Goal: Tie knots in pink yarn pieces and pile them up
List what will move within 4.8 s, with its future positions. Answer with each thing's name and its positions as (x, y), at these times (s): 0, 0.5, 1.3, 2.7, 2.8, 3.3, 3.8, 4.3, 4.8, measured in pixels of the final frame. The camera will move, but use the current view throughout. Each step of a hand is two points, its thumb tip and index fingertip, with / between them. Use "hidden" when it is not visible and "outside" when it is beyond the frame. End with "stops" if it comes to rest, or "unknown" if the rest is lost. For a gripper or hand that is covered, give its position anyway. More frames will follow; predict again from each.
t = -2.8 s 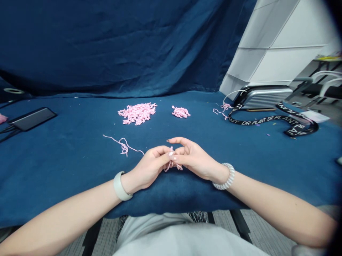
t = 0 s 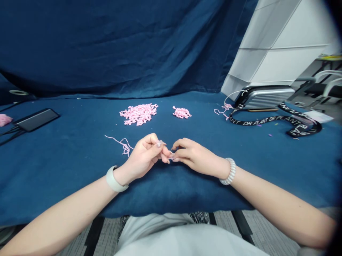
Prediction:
pink yarn piece: (166, 156) (168, 164) (170, 163) (168, 170) (167, 172) (174, 161) (171, 163) (177, 151) (176, 153)
left hand: (165, 145)/(159, 149) (171, 146)/(165, 151) (176, 155)/(169, 160) (179, 163)/(174, 169) (180, 165)/(175, 170) (178, 157)/(179, 162) (178, 157)/(176, 162) (174, 156)/(176, 161) (174, 162)/(173, 165)
right hand: (176, 159)/(173, 160) (178, 160)/(183, 159) (176, 153)/(172, 148) (171, 158)/(162, 156) (172, 161)/(162, 159) (175, 147)/(174, 153) (179, 147)/(177, 152) (181, 141)/(181, 146) (177, 142)/(180, 149)

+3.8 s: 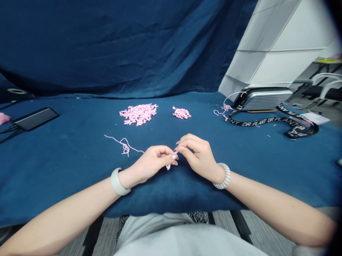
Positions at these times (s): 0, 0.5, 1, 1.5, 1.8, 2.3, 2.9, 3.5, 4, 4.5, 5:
pink yarn piece: (171, 163) (177, 151) (176, 153) (174, 148) (170, 145) (173, 152) (171, 161) (174, 155) (173, 151) stops
left hand: (178, 157)/(176, 162) (174, 156)/(176, 161) (174, 162)/(173, 165) (172, 157)/(175, 157) (170, 148)/(169, 149) (175, 152)/(173, 156) (177, 167)/(172, 167) (176, 157)/(172, 158) (173, 151)/(168, 154) (172, 149)/(166, 153) (173, 151)/(167, 156)
right hand: (179, 148)/(177, 152) (182, 141)/(181, 146) (177, 142)/(180, 149) (171, 149)/(175, 156) (172, 145)/(176, 153) (177, 147)/(177, 151) (168, 158)/(173, 159) (172, 151)/(176, 159) (173, 148)/(175, 154) (176, 158)/(174, 157) (175, 155)/(172, 154)

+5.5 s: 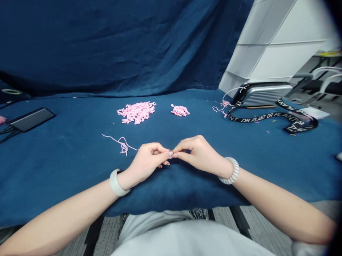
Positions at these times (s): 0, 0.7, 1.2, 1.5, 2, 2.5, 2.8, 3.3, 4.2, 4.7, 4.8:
pink yarn piece: (172, 154) (167, 149) (168, 151) (170, 147) (170, 143) (170, 146) (169, 146) (168, 143) (167, 144) (169, 148) (170, 148)
left hand: (173, 153)/(170, 157) (169, 147)/(166, 150) (166, 146)/(164, 147) (164, 145)/(165, 144) (169, 145)/(168, 143) (170, 147)/(170, 147) (170, 147)/(170, 148) (165, 145)/(164, 147) (164, 146)/(164, 148) (167, 147)/(166, 150) (167, 147)/(166, 150)
right hand: (174, 154)/(172, 157) (174, 157)/(173, 157) (174, 155)/(175, 157) (174, 150)/(173, 148) (172, 143)/(168, 144) (170, 146)/(167, 148) (169, 148)/(166, 148) (171, 146)/(169, 147) (170, 145)/(169, 147) (169, 152)/(170, 148) (169, 153)/(170, 147)

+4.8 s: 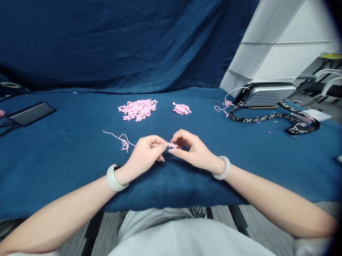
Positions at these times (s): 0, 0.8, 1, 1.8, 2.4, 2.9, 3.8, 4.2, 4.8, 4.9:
pink yarn piece: (172, 146) (171, 144) (172, 145) (171, 137) (188, 105) hidden hidden hidden hidden hidden
pink yarn piece: (126, 143) (126, 143) (126, 143) (126, 143) (126, 143) (127, 146) (126, 125) (158, 92) (176, 117) (182, 123)
left hand: (169, 144)/(168, 148) (171, 143)/(169, 149) (171, 143)/(167, 149) (159, 132)/(160, 135) (167, 142)/(168, 145) (135, 136)/(131, 140) (115, 138)/(115, 138) (128, 123)/(126, 114) (161, 136)/(162, 139) (163, 140)/(163, 143)
right hand: (171, 151)/(172, 145) (172, 142)/(175, 148) (174, 140)/(175, 148) (174, 136)/(176, 142) (187, 104)/(189, 109) (182, 108)/(183, 104) (144, 107)/(143, 114) (166, 75)/(168, 85) (195, 98)/(191, 96) (204, 106)/(200, 105)

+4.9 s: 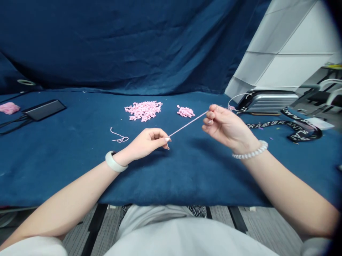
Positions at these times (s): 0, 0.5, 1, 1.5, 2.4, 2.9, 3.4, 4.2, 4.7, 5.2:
pink yarn piece: (188, 124) (170, 124) (166, 123) (161, 134) (162, 133) (166, 148) (174, 150) (177, 155) stops
left hand: (169, 139)/(169, 142) (140, 111)/(143, 125) (134, 108)/(139, 108) (137, 112)/(136, 109) (140, 113)/(140, 109) (161, 126)/(158, 127) (174, 139)/(173, 140) (180, 147)/(179, 147) (177, 142)/(174, 146) (181, 146)/(176, 150)
right hand: (209, 109)/(205, 108) (196, 135)/(187, 125) (195, 133)/(188, 135) (186, 161)/(184, 163) (181, 166)/(175, 165) (183, 137)/(181, 139) (181, 140)/(180, 143) (177, 146)/(179, 149) (181, 139)/(178, 141) (179, 142)/(177, 145)

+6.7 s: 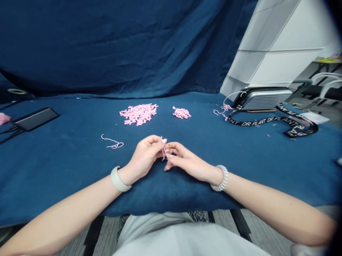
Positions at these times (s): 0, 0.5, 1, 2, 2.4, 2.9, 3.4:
pink yarn piece: (164, 153) (162, 148) (166, 161) (170, 159) (172, 160) (172, 153) (161, 171)
left hand: (166, 140)/(163, 144) (156, 133)/(153, 136) (169, 145)/(164, 146) (174, 151)/(169, 152) (177, 157)/(174, 156) (170, 144)/(167, 149) (174, 149)/(171, 155)
right hand: (167, 156)/(163, 149) (167, 161)/(164, 160) (170, 158)/(174, 165) (175, 147)/(178, 152) (174, 148)/(176, 152) (179, 141)/(180, 147) (172, 149)/(169, 148)

